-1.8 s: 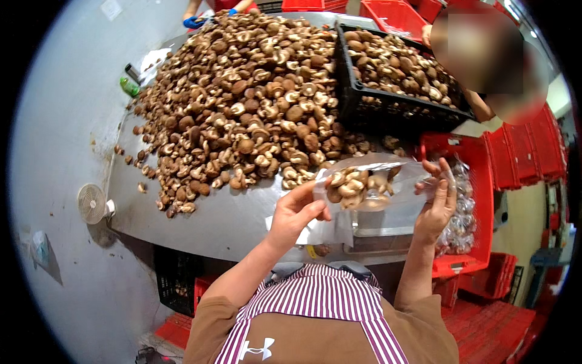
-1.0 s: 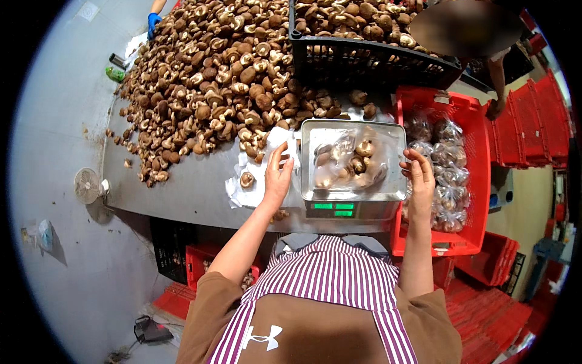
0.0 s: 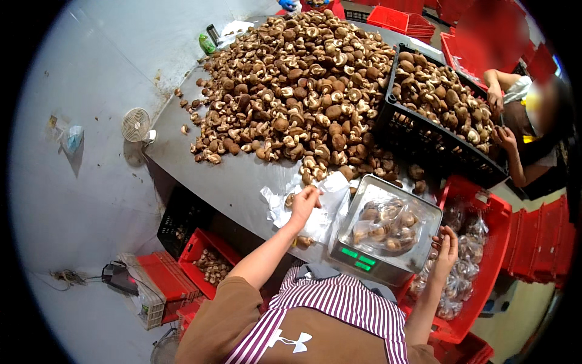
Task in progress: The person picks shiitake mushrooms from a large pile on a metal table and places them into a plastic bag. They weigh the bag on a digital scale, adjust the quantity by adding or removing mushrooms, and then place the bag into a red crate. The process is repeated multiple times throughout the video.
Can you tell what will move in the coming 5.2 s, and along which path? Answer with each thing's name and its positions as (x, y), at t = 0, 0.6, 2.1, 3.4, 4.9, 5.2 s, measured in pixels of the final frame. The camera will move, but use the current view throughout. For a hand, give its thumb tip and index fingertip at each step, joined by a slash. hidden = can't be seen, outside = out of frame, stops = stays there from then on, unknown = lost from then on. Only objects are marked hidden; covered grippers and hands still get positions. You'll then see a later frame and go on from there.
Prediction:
clear plastic bag of mushrooms: (386, 227) (386, 227) (397, 222) (396, 222) (372, 218) (374, 212)
left hand: (317, 191)/(320, 195) (285, 173)/(287, 171) (386, 234)/(385, 223) (376, 202)/(377, 207) (378, 215)/(379, 215) (361, 167)/(365, 169)
right hand: (448, 236)/(446, 227) (451, 219)/(449, 210) (418, 238)/(424, 236) (442, 231)/(447, 227) (390, 206)/(382, 202) (375, 245)/(379, 238)

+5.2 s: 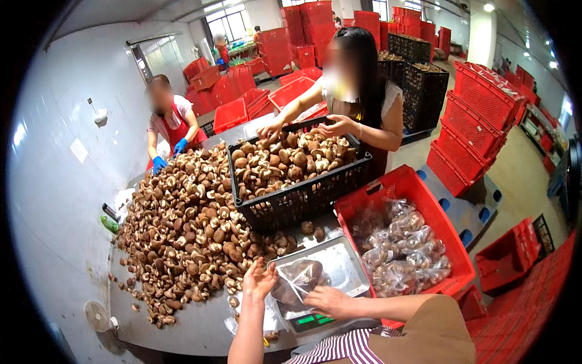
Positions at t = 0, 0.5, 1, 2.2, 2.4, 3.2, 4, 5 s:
clear plastic bag of mushrooms: (298, 280) (323, 271) (376, 245) hidden hidden hidden hidden hidden
clear plastic bag with label: hidden hidden hidden (256, 299) (248, 276) (255, 313) (244, 300) (261, 297)
left hand: (258, 262)/(263, 260) (342, 307)/(345, 295) (302, 317)/(303, 312) (280, 321)/(280, 311) (275, 321)/(275, 313) (238, 320)/(242, 321) (237, 319)/(240, 309) (263, 316)/(265, 301)
right hand: (311, 302)/(310, 296) (341, 275)/(342, 265) (382, 246)/(380, 244) (269, 298)/(271, 294) (265, 281)/(264, 270) (258, 302)/(254, 298) (250, 311)/(252, 312) (277, 307)/(284, 301)

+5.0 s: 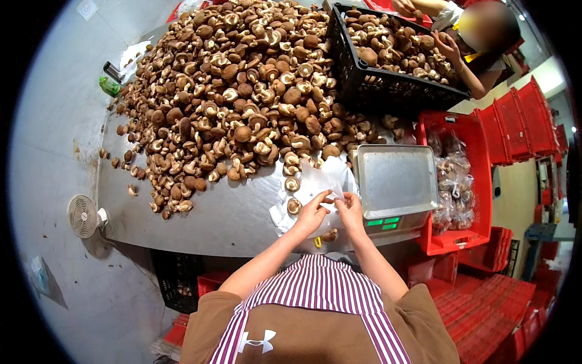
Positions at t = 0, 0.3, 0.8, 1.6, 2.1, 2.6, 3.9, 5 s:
clear plastic bag with label: (320, 184) (324, 186) (318, 185) (318, 195) (317, 198) (314, 196) (306, 209) (257, 186)
left hand: (323, 209)/(328, 191) (321, 210)/(324, 193) (319, 211)/(322, 199) (318, 212)/(316, 211) (318, 215)/(318, 210) (313, 218)/(310, 214) (272, 232)/(272, 224) (215, 180)/(225, 177)
right hand: (336, 200)/(341, 194) (338, 202)/(340, 200) (334, 203)/(334, 205) (324, 210)/(325, 211) (319, 212)/(323, 215) (313, 211)/(314, 211) (335, 186)/(334, 184) (290, 151)/(282, 161)

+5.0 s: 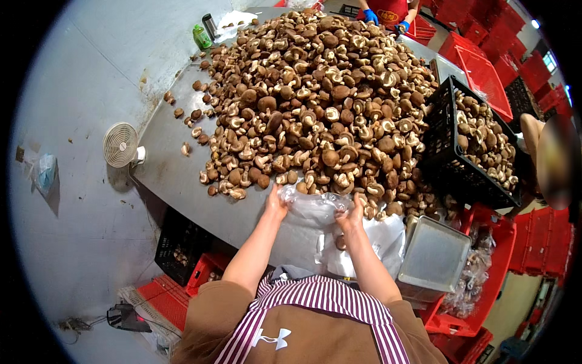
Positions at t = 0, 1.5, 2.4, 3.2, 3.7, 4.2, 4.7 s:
clear plastic bag with label: (314, 207) (322, 204) (328, 218) (458, 261) (446, 269) (444, 263) (445, 262)
left hand: (276, 183)/(286, 183) (314, 162)/(313, 165) (290, 211)/(297, 211) (428, 268)/(431, 268) (427, 270)/(430, 262) (459, 285)/(458, 284) (429, 265)/(440, 251)
right hand: (360, 192)/(347, 196) (347, 172)/(349, 178) (374, 215)/(367, 212) (491, 265)/(488, 260) (466, 274)/(466, 268) (461, 280)/(462, 274) (470, 266)/(464, 266)

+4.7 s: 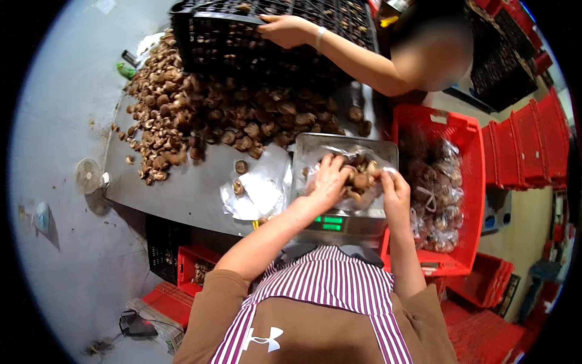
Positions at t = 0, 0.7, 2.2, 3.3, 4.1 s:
clear plastic bag with label: (353, 177) (350, 179) (365, 181) (363, 182) (358, 183)
small pale shiitake mushroom: hidden (160, 216) (181, 183) (190, 185) (190, 185)
left hand: (344, 188)/(350, 168) (217, 166)/(206, 166) (189, 179)/(172, 178) (180, 173)/(170, 172) (178, 173)/(165, 179)
right hand: (385, 173)/(376, 175) (393, 177)/(386, 180) (394, 188)/(391, 186) (404, 201)/(405, 196) (424, 199)/(420, 193)

